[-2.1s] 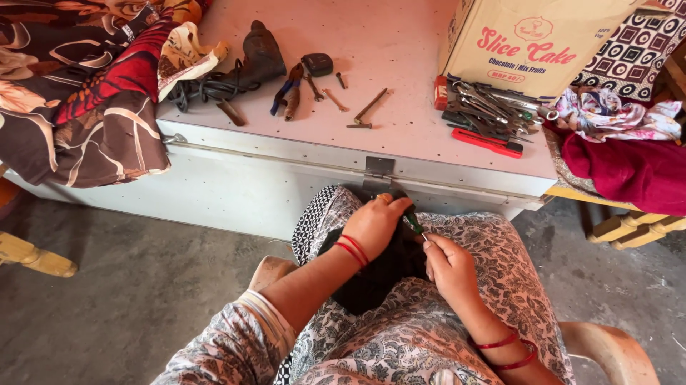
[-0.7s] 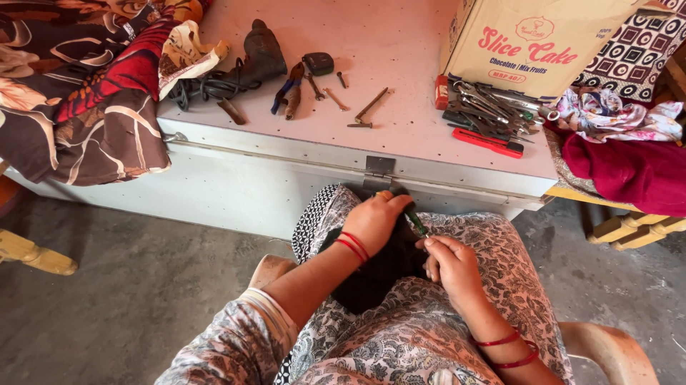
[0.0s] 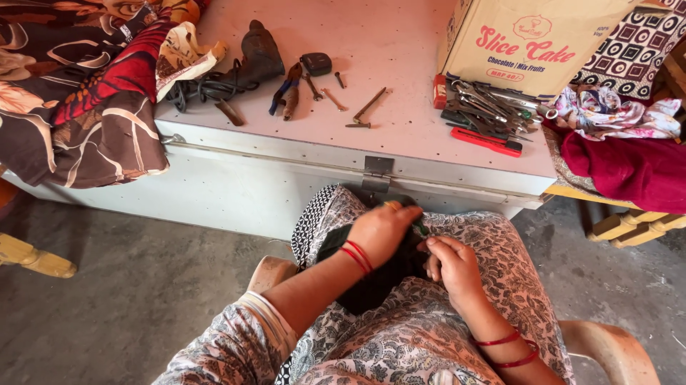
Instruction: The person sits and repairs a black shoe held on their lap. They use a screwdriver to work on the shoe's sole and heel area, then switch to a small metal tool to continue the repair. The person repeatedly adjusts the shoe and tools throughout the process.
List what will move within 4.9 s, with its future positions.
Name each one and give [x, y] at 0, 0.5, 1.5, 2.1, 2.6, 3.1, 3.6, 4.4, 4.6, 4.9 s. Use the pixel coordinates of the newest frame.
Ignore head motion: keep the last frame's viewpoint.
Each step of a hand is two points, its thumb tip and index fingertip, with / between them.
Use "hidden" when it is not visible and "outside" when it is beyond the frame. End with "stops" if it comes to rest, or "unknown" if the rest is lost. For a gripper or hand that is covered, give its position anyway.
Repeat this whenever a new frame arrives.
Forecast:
black cloth: [383, 275] [381, 272] [378, 263] [381, 259] [385, 273] [381, 271] [378, 264] [373, 257] [377, 267] [380, 275]
left hand: [403, 225]/[417, 210] [400, 219]/[413, 204] [399, 207]/[398, 203] [386, 194]/[384, 186] [399, 212]/[408, 192] [407, 214]/[412, 203] [401, 204]/[403, 195] [385, 186]/[383, 181] [398, 205]/[402, 193] [414, 215]/[414, 208]
right hand: [431, 241]/[420, 251] [432, 241]/[421, 252] [430, 242]/[420, 255] [436, 236]/[424, 240] [433, 236]/[421, 242] [428, 239]/[419, 246] [423, 244]/[418, 245] [429, 239]/[424, 238] stops

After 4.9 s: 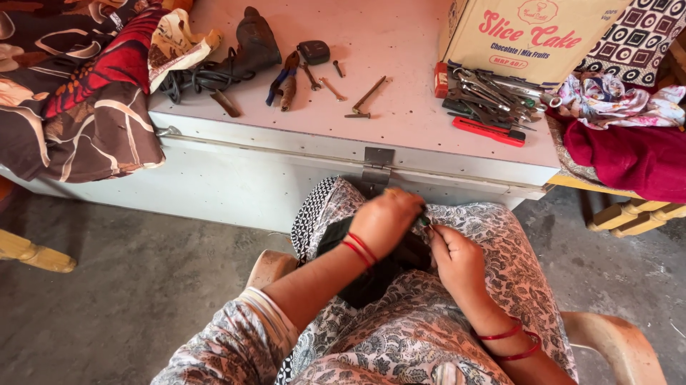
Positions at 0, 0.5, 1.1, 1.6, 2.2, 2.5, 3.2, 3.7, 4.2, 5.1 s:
black cloth: [382, 269] [385, 273] [384, 267] [382, 274] [381, 262] [378, 259] [351, 240] [383, 272] [378, 251] [350, 240]
green-handled screwdriver: [424, 219] [429, 221] [427, 220] [437, 209] [435, 213] [424, 220] [426, 223] [426, 223] [423, 218] [422, 211]
left hand: [416, 208]/[416, 201] [420, 217]/[422, 207] [416, 211]/[420, 199] [421, 221]/[424, 208] [403, 204]/[402, 197] [400, 194]/[401, 195] [423, 229]/[433, 218] [416, 218]/[424, 208] [388, 185]/[390, 180] [425, 231]/[434, 218]
right hand: [431, 234]/[427, 230] [433, 234]/[427, 232] [436, 231]/[427, 233] [450, 224]/[435, 230] [448, 225]/[436, 237] [435, 230]/[426, 242] [436, 230]/[429, 230] [433, 232]/[430, 228] [431, 233]/[429, 230] [436, 229]/[435, 223]

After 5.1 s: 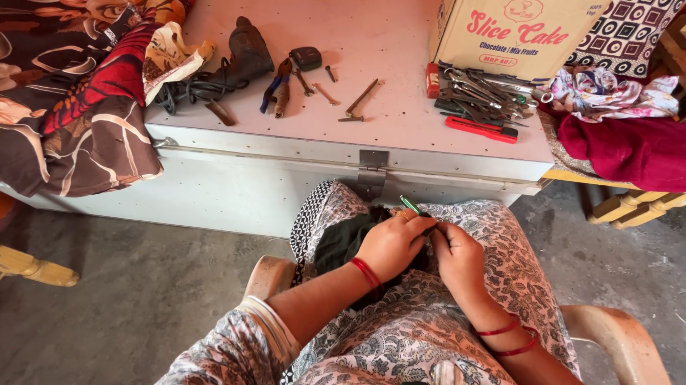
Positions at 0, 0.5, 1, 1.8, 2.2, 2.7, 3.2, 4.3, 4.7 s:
black cloth: [347, 243] [380, 274] [380, 266] [378, 266] [373, 260] [380, 267] [378, 264] [380, 273] [378, 262]
left hand: [421, 232]/[430, 218] [409, 218]/[418, 209] [401, 205]/[407, 195] [402, 207]/[413, 194] [391, 195]/[397, 182] [404, 204]/[411, 192] [405, 203]/[408, 191] [410, 218]/[418, 204] [401, 203]/[403, 190]
right hand: [433, 230]/[431, 224] [431, 231]/[429, 228] [431, 232]/[429, 228] [441, 225]/[432, 228] [442, 225]/[430, 231] [444, 223]/[431, 234] [435, 227]/[424, 238] [436, 227]/[425, 242] [436, 229]/[428, 244]

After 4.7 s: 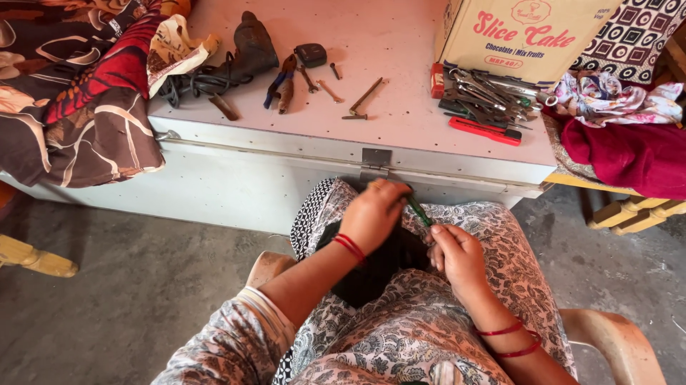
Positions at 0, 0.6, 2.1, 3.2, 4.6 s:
black cloth: [378, 260] [376, 254] [395, 257] [397, 265] [397, 271]
green-handled screwdriver: [424, 218] [415, 223] [425, 213] [422, 204] [435, 215]
left hand: [402, 201]/[405, 188] [381, 178]/[395, 191] [406, 199]/[420, 201] [423, 211]/[429, 205] [421, 222]/[434, 201]
right hand: [436, 227]/[428, 243] [426, 235]/[420, 245] [431, 227]/[423, 237] [431, 229]/[423, 234] [449, 222]/[443, 216]

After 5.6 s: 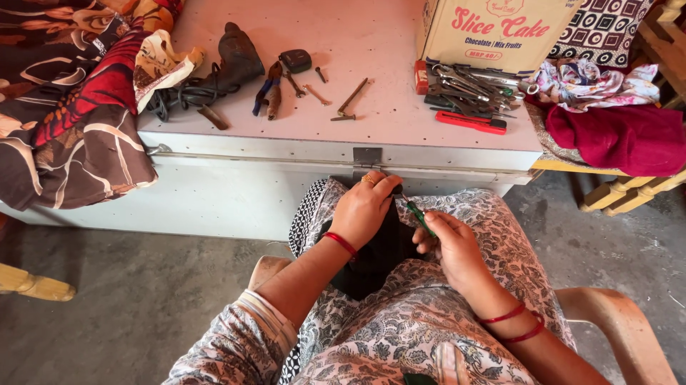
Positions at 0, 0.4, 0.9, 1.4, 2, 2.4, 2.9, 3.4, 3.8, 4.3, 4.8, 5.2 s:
black cloth: [375, 251] [377, 251] [377, 258] [375, 250] [361, 251] [358, 225] [355, 205] [350, 209] [357, 205] [361, 197] [341, 211] [350, 237]
green-handled screwdriver: [417, 213] [426, 209] [421, 212] [421, 208] [448, 129] [412, 74] [408, 65] [389, 35] stops
small silver wrench: [317, 95] [317, 95] [317, 95] [317, 95] [317, 95] [317, 95] [317, 95] [317, 95] [270, 44] [272, 52] [319, 43] [352, 142]
left hand: [389, 197]/[399, 179] [394, 196]/[395, 181] [392, 201]/[392, 192] [378, 188]/[375, 177] [368, 171]/[362, 166] [352, 173]/[349, 173] [355, 184]/[352, 176] [333, 181]/[339, 179] [339, 183]/[345, 180] [338, 168]/[344, 169] [314, 143]/[324, 140] [346, 168]/[353, 169]
right hand: [430, 216]/[419, 218] [428, 220]/[426, 206] [424, 224]/[422, 207] [423, 224]/[422, 208] [463, 153]/[457, 145] [424, 105]/[426, 96] [426, 86]/[425, 82] [361, 87]/[362, 79] [302, 98]/[307, 95] [304, 95]/[311, 96] [357, 99]/[353, 99] [364, 181]/[361, 181]

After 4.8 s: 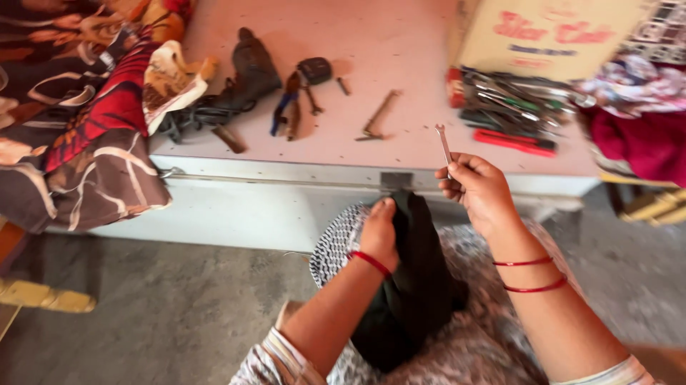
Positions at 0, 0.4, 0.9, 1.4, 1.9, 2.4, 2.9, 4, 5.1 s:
black cloth: [409, 286] [418, 324] [447, 364] [425, 348] outside outside outside [463, 379] outside
small silver wrench: [446, 151] [465, 275] [511, 341] [556, 353] [565, 365] [575, 366] [564, 363] [559, 382] [557, 356]
left hand: [389, 200]/[399, 195] [425, 243]/[431, 242] [455, 285]/[447, 263] [500, 324]/[497, 290] [509, 326]/[536, 305] [508, 321]/[540, 307] [508, 323]/[536, 310] [493, 304]/[519, 290] [506, 322]/[534, 311]
right hand: [452, 165]/[447, 164] [446, 266]/[441, 264] [488, 308]/[480, 309] [514, 318]/[502, 306] [519, 315]/[507, 306] [526, 319]/[513, 309] [522, 319]/[510, 311] stops

